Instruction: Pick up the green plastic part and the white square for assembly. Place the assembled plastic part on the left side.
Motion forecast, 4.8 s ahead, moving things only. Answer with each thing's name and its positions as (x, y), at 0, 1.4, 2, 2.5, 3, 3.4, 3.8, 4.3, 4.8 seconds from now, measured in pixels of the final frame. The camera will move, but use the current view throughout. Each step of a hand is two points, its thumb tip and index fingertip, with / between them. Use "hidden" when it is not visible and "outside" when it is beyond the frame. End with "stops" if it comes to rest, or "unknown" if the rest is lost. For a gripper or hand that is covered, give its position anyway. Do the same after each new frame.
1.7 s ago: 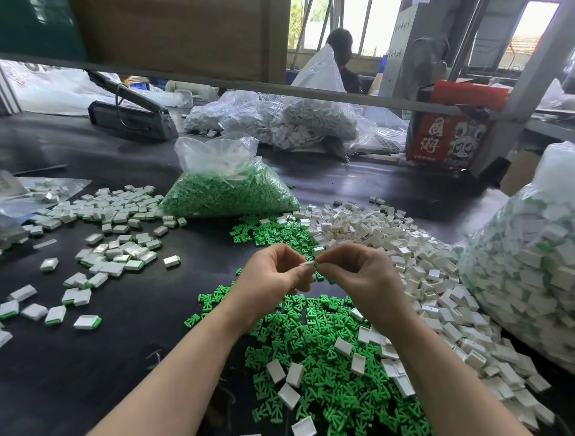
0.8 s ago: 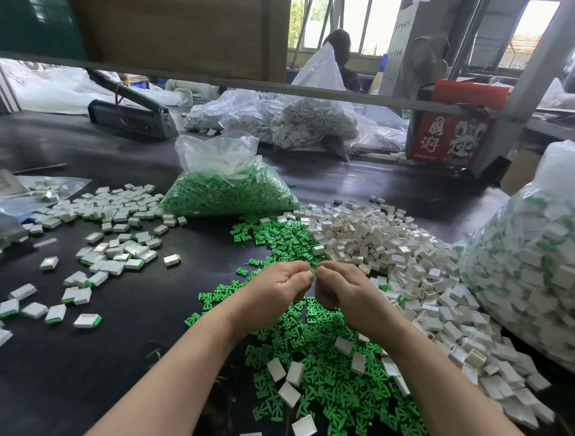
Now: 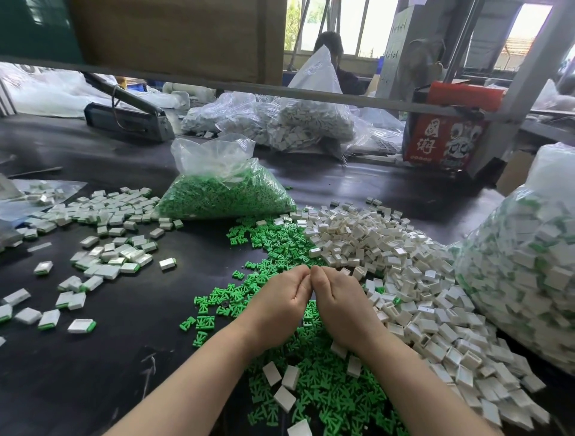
green plastic clip: hidden hidden hidden (317, 255) (311, 268) hidden hidden hidden (314, 256)
left hand: (317, 273)/(329, 285) (315, 272)/(313, 290) (312, 276)/(312, 297) (313, 259)/(323, 265) (308, 267)/(328, 266) (312, 271)/(330, 270) (312, 273)/(331, 275) (311, 273)/(332, 273) (313, 262)/(327, 258)
right hand: (311, 266)/(314, 298) (313, 275)/(320, 294) (309, 280)/(312, 301) (337, 247)/(316, 288) (314, 255)/(291, 288) (312, 260)/(286, 281) (312, 259)/(289, 278) (309, 261)/(290, 284) (334, 246)/(305, 285)

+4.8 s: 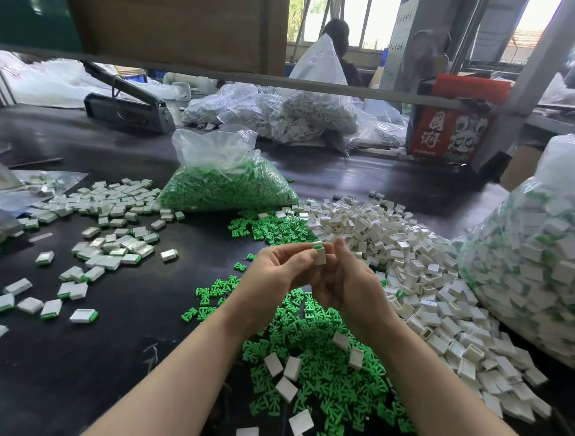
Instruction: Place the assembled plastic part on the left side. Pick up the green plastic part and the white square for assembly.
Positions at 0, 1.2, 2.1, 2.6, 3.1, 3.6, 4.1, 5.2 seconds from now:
white square plastic shell: (320, 256) (162, 243) stops
green plastic clip: (318, 246) (161, 247) stops
white square plastic shell: hidden hidden (308, 261) (303, 246) (299, 251) (302, 253) (296, 256) (311, 250)
green plastic clip: hidden hidden hidden hidden (326, 248) (315, 249) (324, 248) (317, 246)
left hand: (315, 254)/(330, 250) (238, 238)/(232, 226) (313, 263)/(312, 255) (301, 254)/(301, 241) (307, 260)/(309, 240) (323, 259)/(313, 244) (313, 266)/(313, 246) (313, 255)/(312, 248)
right hand: (337, 238)/(307, 277) (376, 280)/(371, 274) (306, 268)/(314, 243) (314, 284)/(316, 283) (328, 253)/(326, 242) (318, 253)/(314, 240) (327, 248)/(318, 244) (319, 250)/(321, 244)

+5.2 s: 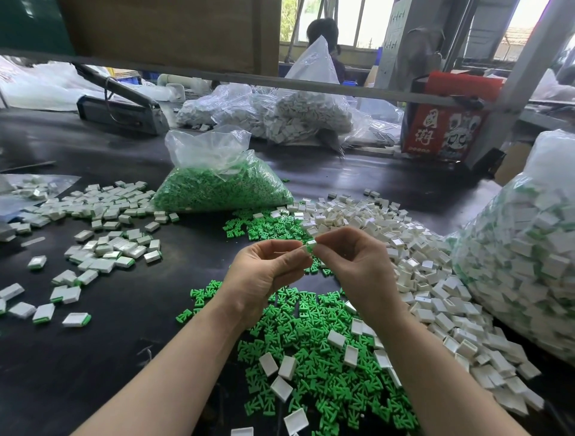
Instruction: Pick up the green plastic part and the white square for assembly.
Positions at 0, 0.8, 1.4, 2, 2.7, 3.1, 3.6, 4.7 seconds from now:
white square plastic shell: (305, 249) (301, 259) hidden hidden (295, 262) (300, 257) (309, 256) hidden
green plastic clip: (311, 245) (308, 258) hidden hidden (305, 259) (310, 252) (315, 256) hidden
left hand: (306, 254)/(306, 247) (303, 259)/(310, 257) (305, 261)/(307, 285) (311, 264)/(310, 285) (300, 259)/(295, 274) (303, 257)/(301, 274) (311, 257)/(315, 275) (311, 268)/(307, 287)
right hand: (313, 249)/(315, 243) (310, 256)/(311, 267) (309, 256)/(313, 287) (308, 257)/(310, 296) (308, 256)/(312, 270) (314, 247)/(320, 276) (320, 248)/(328, 276) (307, 260)/(307, 290)

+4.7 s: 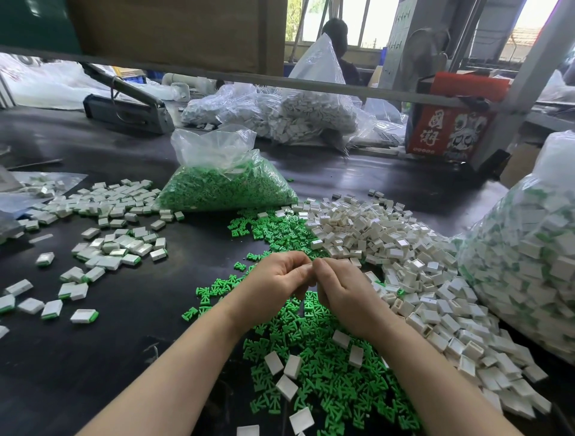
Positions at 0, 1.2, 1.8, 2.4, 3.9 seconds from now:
left hand: (316, 268)/(313, 286) (312, 267)/(314, 283) (316, 275)/(311, 291) (306, 274)/(305, 290) (311, 260)/(316, 280)
right hand: (313, 260)/(313, 289) (319, 267)/(317, 287) (313, 268)/(329, 296) (305, 265)/(314, 293) (323, 256)/(315, 274)

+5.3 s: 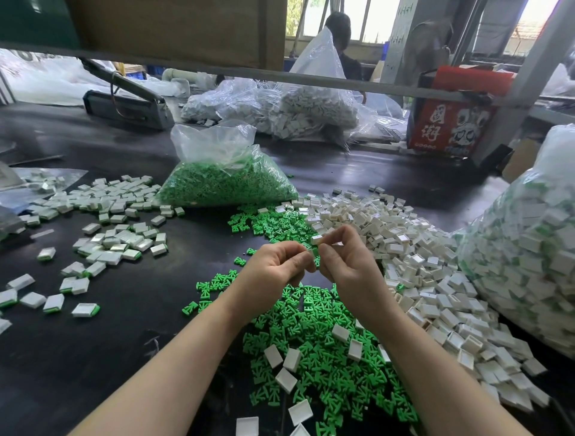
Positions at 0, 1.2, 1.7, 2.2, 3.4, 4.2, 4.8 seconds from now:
left hand: (311, 252)/(314, 271) (311, 266)/(314, 282) (303, 270)/(310, 286) (306, 272)/(307, 287) (310, 260)/(307, 276) (309, 262)/(310, 276) (305, 245)/(311, 263)
right hand: (319, 245)/(321, 247) (312, 253)/(314, 280) (309, 261)/(320, 286) (310, 266)/(323, 289) (309, 265)/(317, 274) (307, 268)/(313, 276) (320, 251)/(295, 242)

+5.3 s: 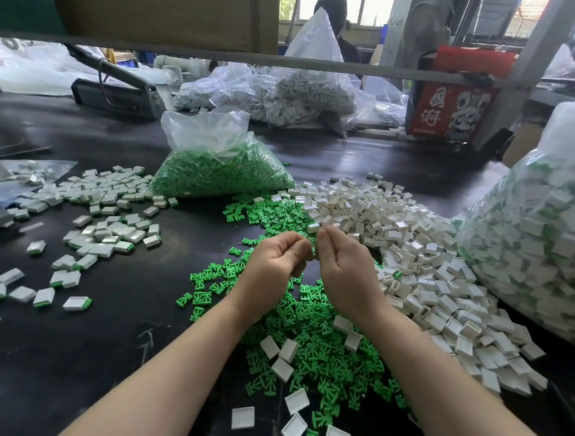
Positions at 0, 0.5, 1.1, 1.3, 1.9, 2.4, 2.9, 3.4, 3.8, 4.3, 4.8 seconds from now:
white square plastic shell: hidden hidden hidden hidden hidden (306, 254) (307, 246) (308, 238) (308, 231) hidden hidden
left hand: (309, 240)/(313, 260) (307, 243)/(307, 264) (308, 248)/(306, 268) (312, 249)/(311, 269) (298, 269)/(315, 280) (307, 255)/(309, 268) (304, 256)/(308, 272) (300, 260)/(305, 275) (309, 235)/(317, 229) (307, 246)/(319, 244) (308, 249)/(319, 251)
right hand: (319, 230)/(318, 255) (315, 233)/(318, 261) (314, 238)/(316, 267) (312, 239)/(307, 264) (302, 246)/(312, 272) (309, 253)/(308, 270) (303, 248)/(312, 275) (300, 250)/(310, 277) (336, 225)/(308, 253) (310, 233)/(290, 251) (304, 238)/(291, 250)

